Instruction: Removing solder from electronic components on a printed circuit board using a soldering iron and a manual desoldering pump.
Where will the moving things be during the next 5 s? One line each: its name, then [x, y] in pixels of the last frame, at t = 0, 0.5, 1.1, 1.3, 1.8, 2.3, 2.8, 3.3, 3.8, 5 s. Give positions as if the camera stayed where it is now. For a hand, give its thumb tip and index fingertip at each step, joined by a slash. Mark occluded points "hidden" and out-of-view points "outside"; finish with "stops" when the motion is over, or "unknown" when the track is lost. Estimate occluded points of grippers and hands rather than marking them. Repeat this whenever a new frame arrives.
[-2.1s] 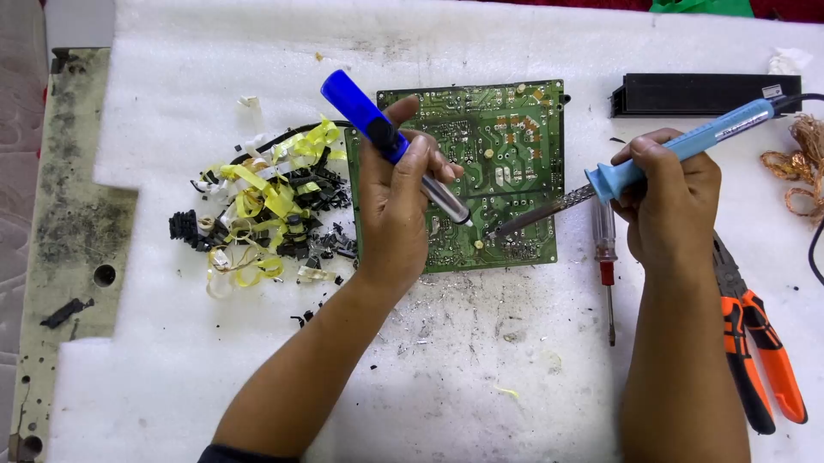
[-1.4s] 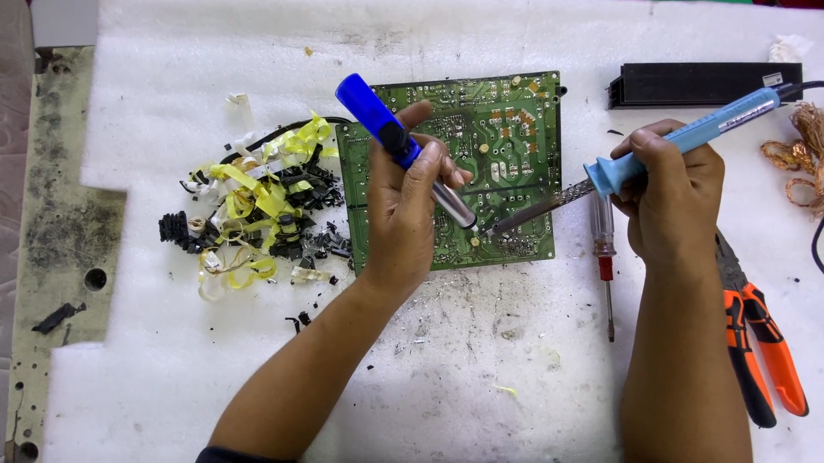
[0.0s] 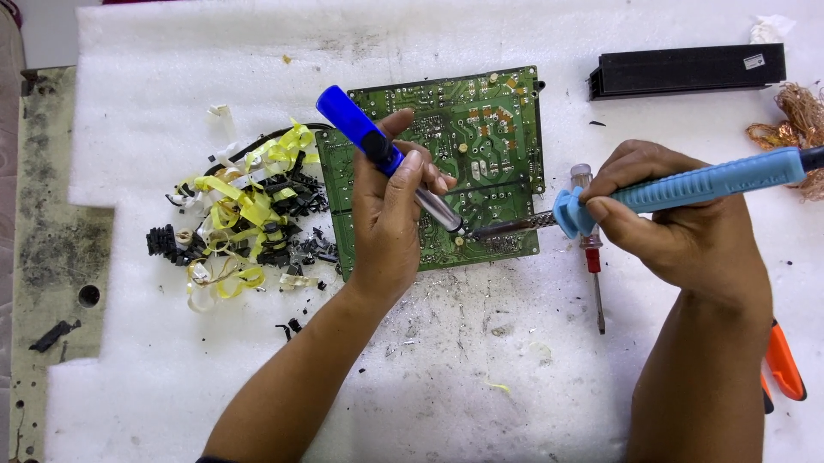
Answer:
blue and silver desoldering pump: [391, 161] [390, 161] [392, 162] [404, 165] [263, 175] [237, 136] [238, 117] [248, 110] [253, 114] [280, 114]
light blue soldering iron: [615, 205] [617, 203] [617, 170] [667, 147] [670, 121] [554, 155] [560, 148] [551, 150] [562, 148] [662, 129]
left hand: [413, 160]/[407, 118] [413, 159]/[407, 117] [415, 162]/[409, 119] [427, 167]/[429, 128] [148, 179]/[309, 204] [205, 111]/[223, 69] [248, 112]/[227, 72] [257, 103]/[242, 60] [275, 108]/[248, 62] [303, 106]/[283, 62]
right hand: [588, 206]/[591, 195] [588, 204]/[587, 188] [599, 158]/[597, 165] [670, 114]/[655, 136] [691, 84]/[661, 109] [560, 145]/[548, 139] [570, 138]/[561, 129] [564, 145]/[553, 130] [574, 132]/[558, 131] [698, 93]/[675, 126]

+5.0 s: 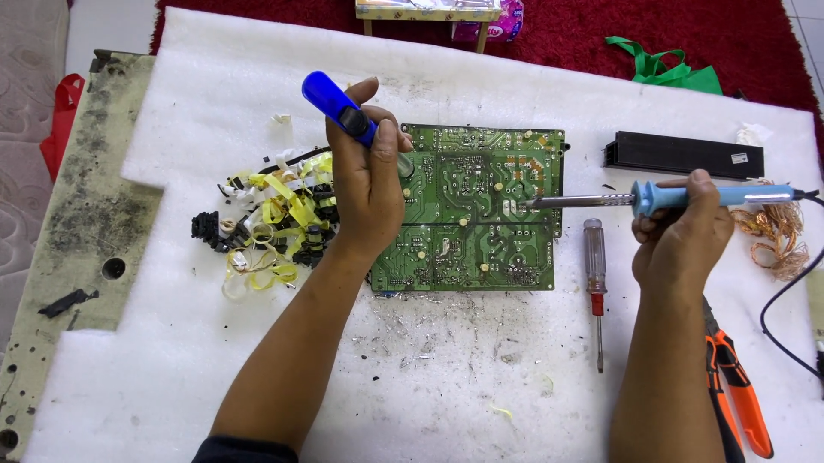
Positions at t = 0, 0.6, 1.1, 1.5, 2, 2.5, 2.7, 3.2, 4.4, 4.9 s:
blue and silver desoldering pump: [363, 130] [359, 128] [358, 126] [357, 126] [358, 126] [360, 126] [349, 129] [482, 177] [503, 176] [503, 169]
light blue soldering iron: [666, 198] [664, 202] [690, 205] [694, 200] [701, 199] [688, 202] [694, 202] [685, 200] [681, 201] [676, 203]
left hand: [385, 127]/[376, 89] [382, 127]/[372, 89] [382, 126]/[372, 86] [382, 126]/[372, 87] [384, 125]/[375, 87] [385, 127]/[376, 87] [374, 127]/[360, 89] [510, 187]/[509, 163] [527, 189]/[528, 174] [529, 179]/[524, 141]
right hand: [698, 174]/[677, 197] [697, 177]/[660, 195] [728, 179]/[690, 200] [733, 177]/[694, 196] [742, 178]/[699, 192] [725, 178]/[689, 197] [732, 178]/[694, 197] [714, 175]/[690, 197] [694, 182]/[691, 192] [693, 183]/[687, 193]

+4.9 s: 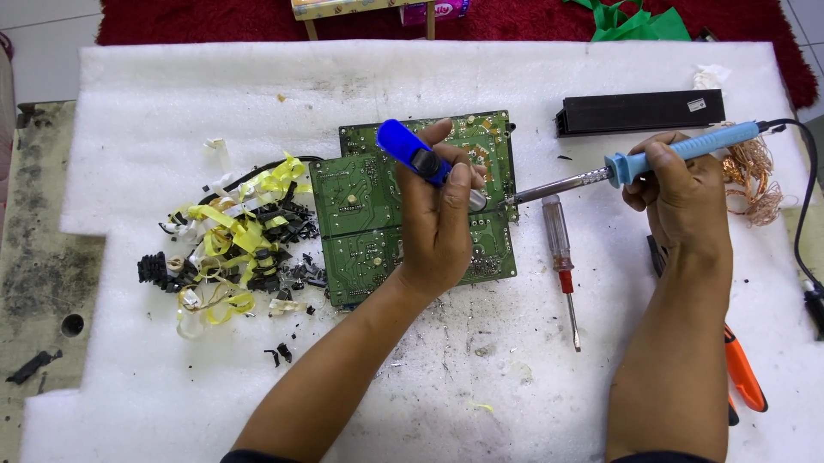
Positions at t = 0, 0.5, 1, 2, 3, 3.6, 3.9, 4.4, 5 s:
blue and silver desoldering pump: [431, 166] [450, 154] [455, 160] [392, 150] [419, 150] [426, 151] [429, 152] [438, 155] [444, 157]
light blue soldering iron: [635, 166] [636, 165] [637, 168] [652, 164] [640, 165] [639, 172] [635, 172] [632, 172] [628, 174]
left hand: [460, 173]/[448, 133] [477, 155]/[464, 115] [482, 162]/[472, 126] [374, 125]/[424, 147] [438, 140]/[442, 120] [449, 143]/[452, 127] [453, 146]/[457, 129] [465, 153]/[469, 138] [472, 160]/[472, 134]
right hand: [649, 142]/[645, 153] [648, 144]/[641, 155] [648, 146]/[640, 156] [672, 139]/[661, 157] [660, 137]/[651, 154] [648, 149]/[643, 163] [647, 149]/[640, 162] [644, 150]/[639, 163] [640, 154]/[633, 166]

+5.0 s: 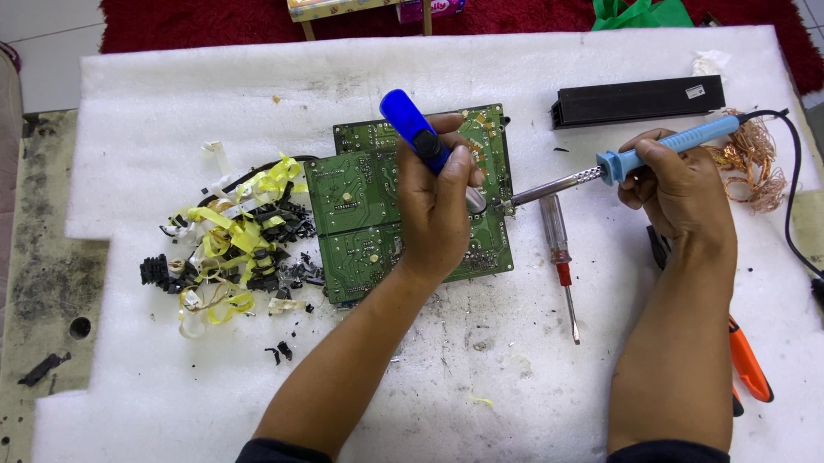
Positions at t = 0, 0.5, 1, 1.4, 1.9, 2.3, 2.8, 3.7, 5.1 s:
light blue soldering iron: [624, 163] [620, 161] [621, 164] [623, 166] [641, 156] [640, 157] [639, 158] [647, 160] [647, 172]
left hand: [461, 153]/[459, 127] [464, 155]/[460, 128] [472, 162]/[466, 132] [476, 166]/[465, 131] [473, 164]/[461, 128] [472, 162]/[463, 128] [471, 160]/[462, 127] [473, 160]/[465, 127] [477, 161]/[466, 126]
right hand: [636, 143]/[630, 155] [632, 138]/[624, 154] [631, 143]/[629, 155] [634, 144]/[630, 155] [655, 130]/[648, 146] [655, 129]/[649, 146] [655, 129]/[653, 144] [650, 130]/[650, 146] [641, 144]/[631, 160]

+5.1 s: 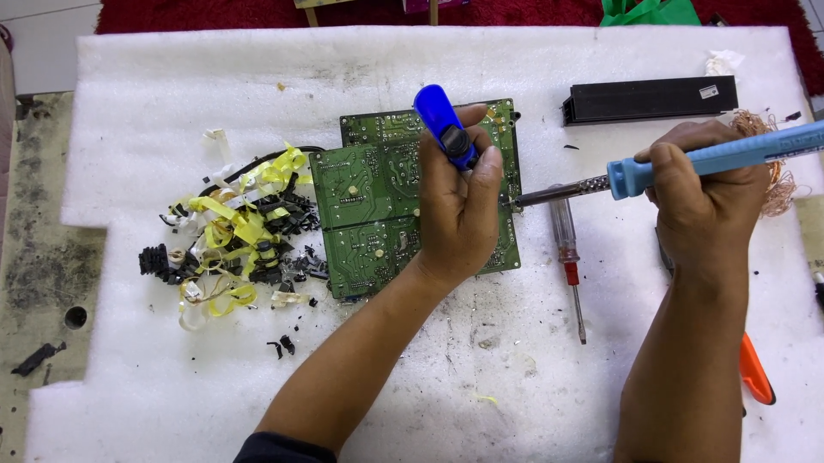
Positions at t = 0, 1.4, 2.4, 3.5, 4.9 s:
blue and silver desoldering pump: [458, 148] [441, 136] [449, 138] [456, 147] [459, 149]
light blue soldering iron: [662, 172] [642, 153] [643, 159] [631, 161] [638, 164]
left hand: [492, 157]/[481, 120] [474, 143]/[461, 106] [482, 147]/[473, 110] [488, 155]/[481, 119] [490, 158]/[482, 120]
right hand: [656, 143]/[645, 160] [657, 121]/[640, 147] [648, 142]/[645, 155] [641, 143]/[635, 156] [648, 149]/[638, 159]

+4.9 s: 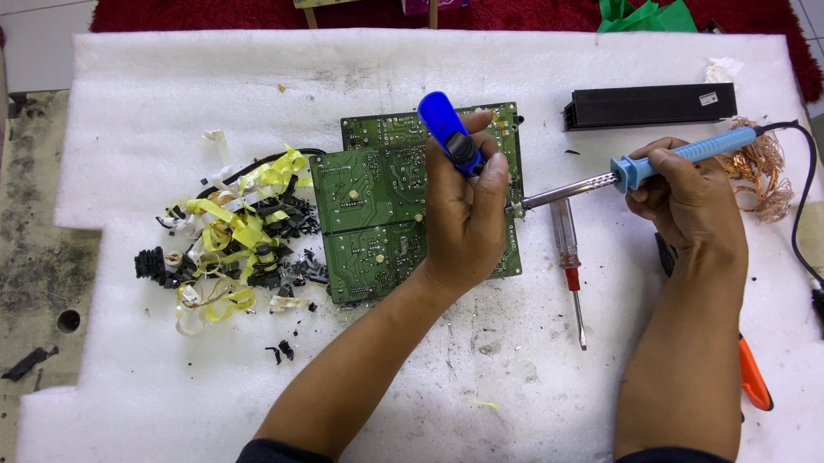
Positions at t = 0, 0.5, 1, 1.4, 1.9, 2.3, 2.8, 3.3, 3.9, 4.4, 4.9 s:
blue and silver desoldering pump: [465, 154] [464, 154] [463, 155] [467, 156] [469, 159] [506, 171] [381, 136] [389, 136] [340, 101] [377, 94] [374, 95]
light blue soldering iron: [640, 170] [636, 170] [635, 169] [640, 171] [642, 173] [698, 145] [663, 159] [667, 158] [704, 133] [703, 145] [672, 153]
left hand: [497, 164]/[489, 126] [497, 164]/[490, 126] [496, 165]/[488, 125] [498, 165]/[491, 128] [498, 166]/[494, 127] [529, 186]/[522, 146] [361, 109]/[412, 112] [374, 116]/[385, 68] [352, 90]/[318, 52] [393, 88]/[384, 46] [391, 89]/[374, 46]
right hand: [650, 155]/[640, 165] [644, 152]/[641, 164] [645, 150]/[640, 164] [648, 154]/[642, 164] [652, 157]/[641, 165] [736, 127]/[723, 138] [688, 131]/[660, 154] [692, 130]/[667, 150] [702, 130]/[713, 118] [734, 118]/[708, 141] [685, 134]/[668, 140]

